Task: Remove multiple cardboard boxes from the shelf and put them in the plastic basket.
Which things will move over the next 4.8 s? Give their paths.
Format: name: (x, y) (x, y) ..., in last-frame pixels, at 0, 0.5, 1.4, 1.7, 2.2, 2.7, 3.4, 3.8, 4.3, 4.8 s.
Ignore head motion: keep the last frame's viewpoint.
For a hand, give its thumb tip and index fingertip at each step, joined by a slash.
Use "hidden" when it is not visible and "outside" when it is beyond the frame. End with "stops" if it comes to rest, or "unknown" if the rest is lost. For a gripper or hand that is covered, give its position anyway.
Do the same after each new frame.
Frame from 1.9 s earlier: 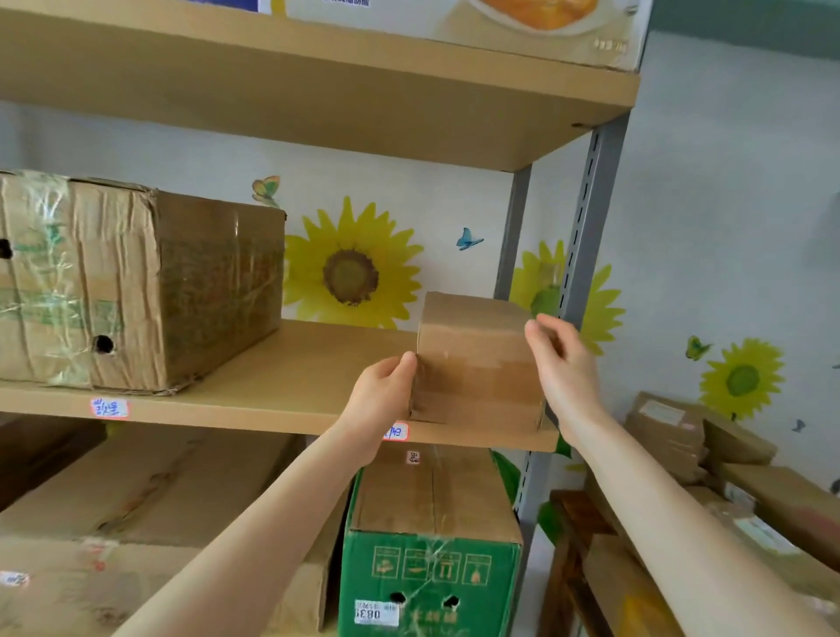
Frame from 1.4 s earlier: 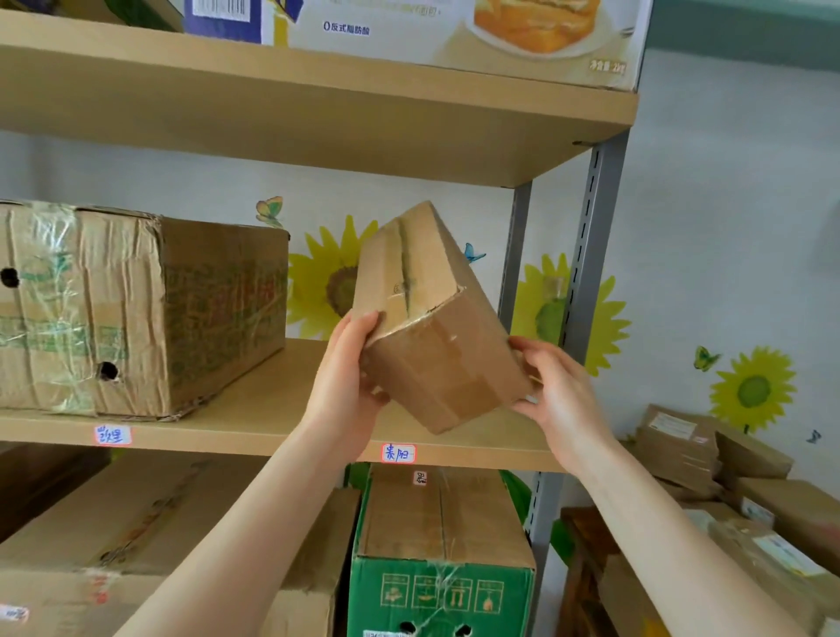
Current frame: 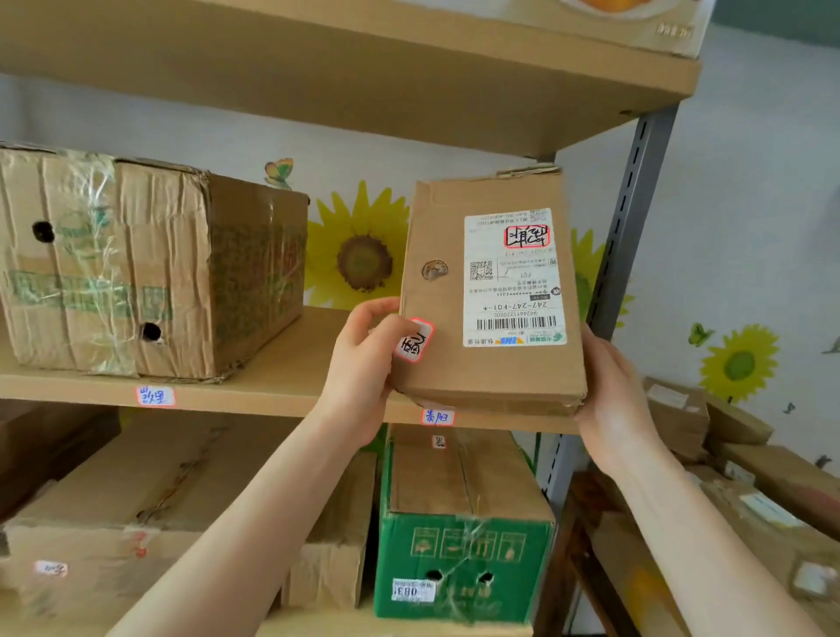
brown cardboard box with white label and round stamp: (488, 296) outside hidden hidden outside outside outside outside hidden hidden
left hand: (421, 322)/(416, 301) (501, 599)/(519, 581) unknown
right hand: (572, 325)/(548, 324) outside unknown

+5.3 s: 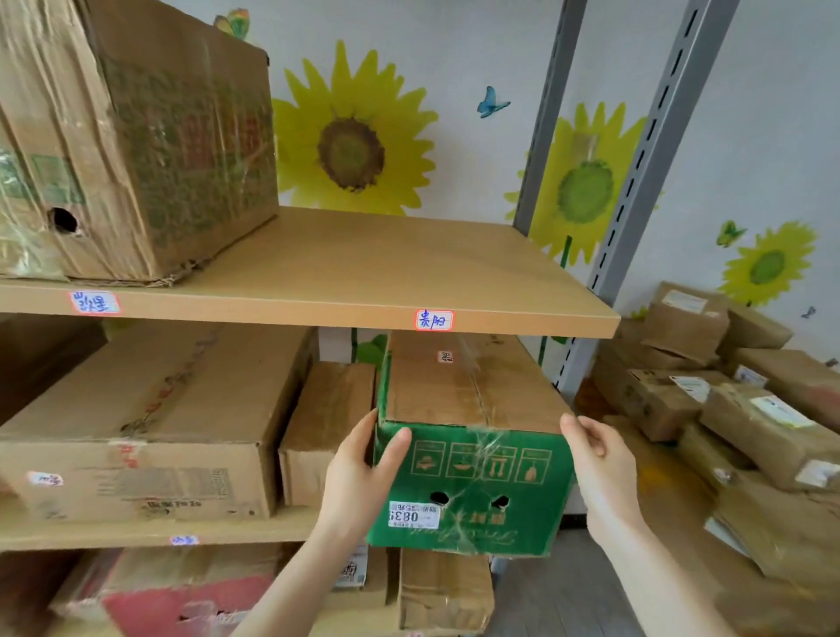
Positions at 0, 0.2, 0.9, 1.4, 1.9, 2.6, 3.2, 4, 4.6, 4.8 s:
green and brown fruit carton: (472, 447) (489, 470) (470, 460) (468, 450) (472, 487) (485, 507) (495, 505) (477, 518) (453, 532) (469, 539)
left hand: (407, 431)/(398, 409) (419, 483)/(386, 412) (353, 499)/(356, 474) (373, 511)/(383, 538) (345, 525)/(373, 530) (425, 510)/(431, 498) (494, 544)/(494, 482) (385, 542)/(384, 586) (378, 560)/(321, 564) (387, 572)/(340, 538)
right hand: (563, 414)/(571, 412) (597, 443)/(598, 454) (398, 514)/(418, 448) (415, 495)/(430, 428) (439, 522)/(454, 436) (633, 587)/(581, 548) (661, 585)/(621, 554) (658, 609)/(626, 574) (599, 625)/outside (604, 632)/outside

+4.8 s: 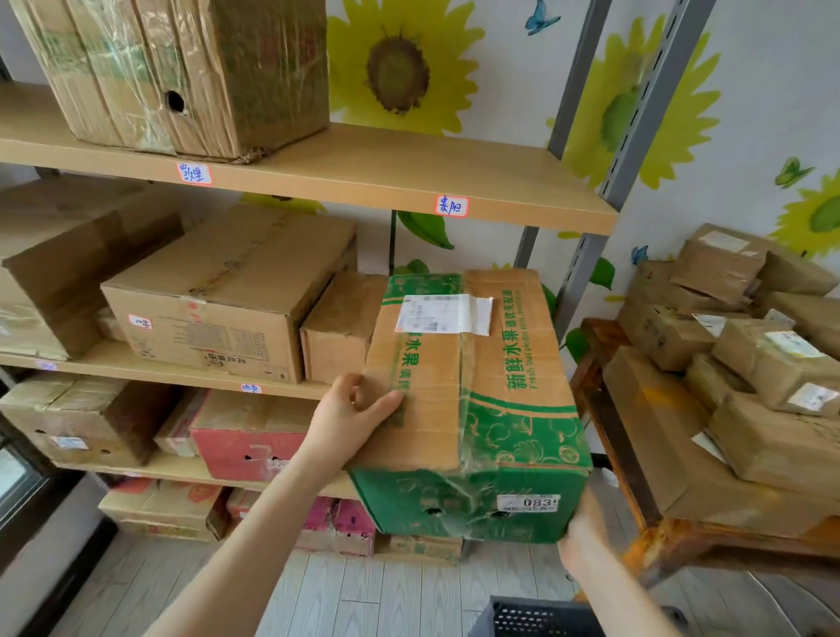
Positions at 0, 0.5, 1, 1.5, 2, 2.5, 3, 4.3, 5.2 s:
green and brown fruit carton: (470, 401) (480, 375) (474, 328) stops
narrow cardboard box with blue-and-white label: (340, 327) (340, 327) (340, 327) (340, 327) (340, 327) (340, 313) (338, 334) (265, 356) outside
left hand: (399, 388)/(367, 372) (432, 377)/(399, 348) (432, 343)/(406, 315) (434, 328)/(411, 299) (411, 339)/(396, 319) (330, 331)/(312, 307) (310, 343)/(304, 351) (227, 368)/(230, 360) outside
right hand: (568, 470)/(541, 478) (564, 440)/(541, 440) (545, 377)/(542, 385) (544, 368)/(535, 372) (526, 392)/(520, 397) (363, 322)/(381, 334) (365, 357)/(369, 364) (279, 386)/(304, 372) outside

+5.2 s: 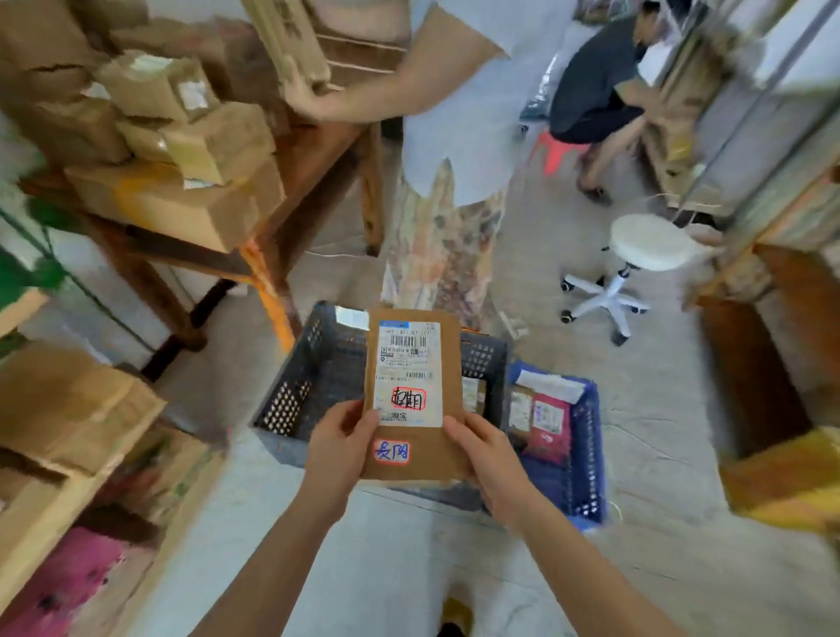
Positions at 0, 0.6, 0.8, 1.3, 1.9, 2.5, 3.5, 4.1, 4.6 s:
narrow cardboard box with blue-and-white label: (415, 394) (488, 406) (475, 421) (464, 449) (459, 440) stops
left hand: (376, 409)/(375, 402) (464, 407)/(466, 408) (456, 419)/(456, 420) (448, 453)/(450, 453) (430, 422)/(425, 422) (53, 529)/(74, 518) unknown
right hand: (441, 421)/(433, 421) (509, 414)/(503, 416) (491, 430)/(489, 433) (472, 462)/(474, 461) (460, 411)/(459, 409) (134, 428)/(155, 431) outside outside outside

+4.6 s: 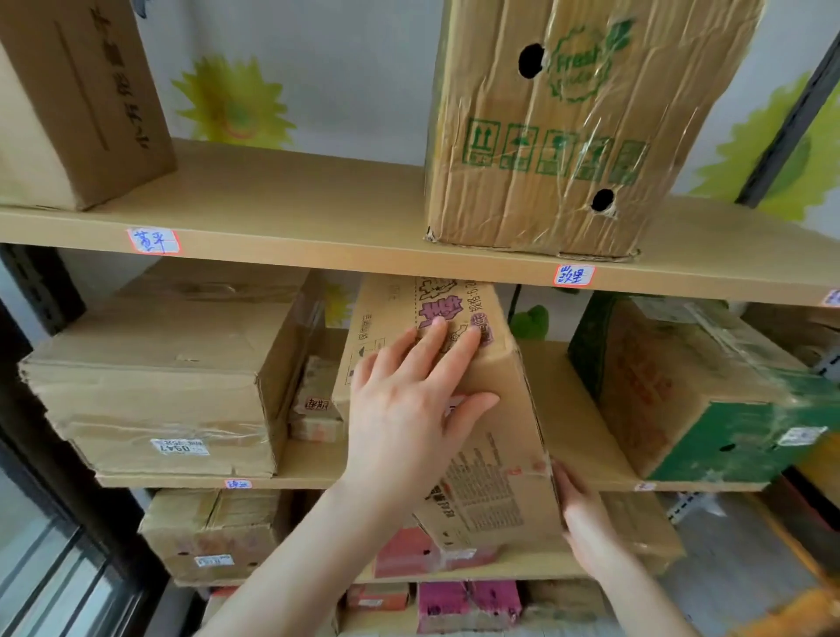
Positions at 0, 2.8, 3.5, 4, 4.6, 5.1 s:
large flat cardboard box with printed handling symbols: (453, 407) outside outside outside outside outside
left hand: (488, 391)/(466, 336) (475, 636)/(458, 618) outside outside outside outside
right hand: (548, 466)/(539, 463) outside outside outside outside outside

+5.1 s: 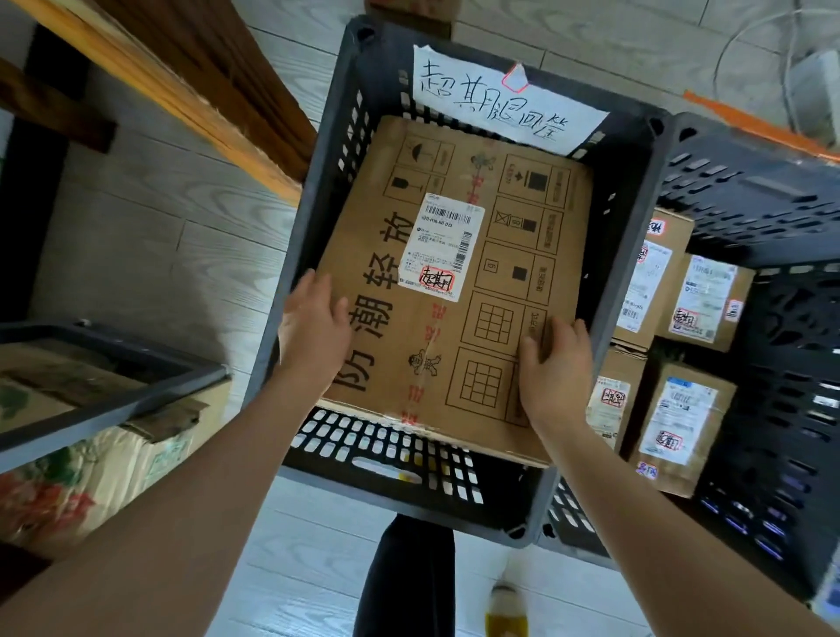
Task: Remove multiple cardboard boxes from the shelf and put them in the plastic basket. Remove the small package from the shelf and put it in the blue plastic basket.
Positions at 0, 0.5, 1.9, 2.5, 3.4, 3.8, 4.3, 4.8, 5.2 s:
large flat cardboard box with printed handling symbols: (453, 286) (433, 307) stops
left hand: (343, 296)/(328, 278) (372, 358)/(358, 343) unknown
right hand: (531, 337)/(540, 331) (488, 359)/(496, 329) unknown

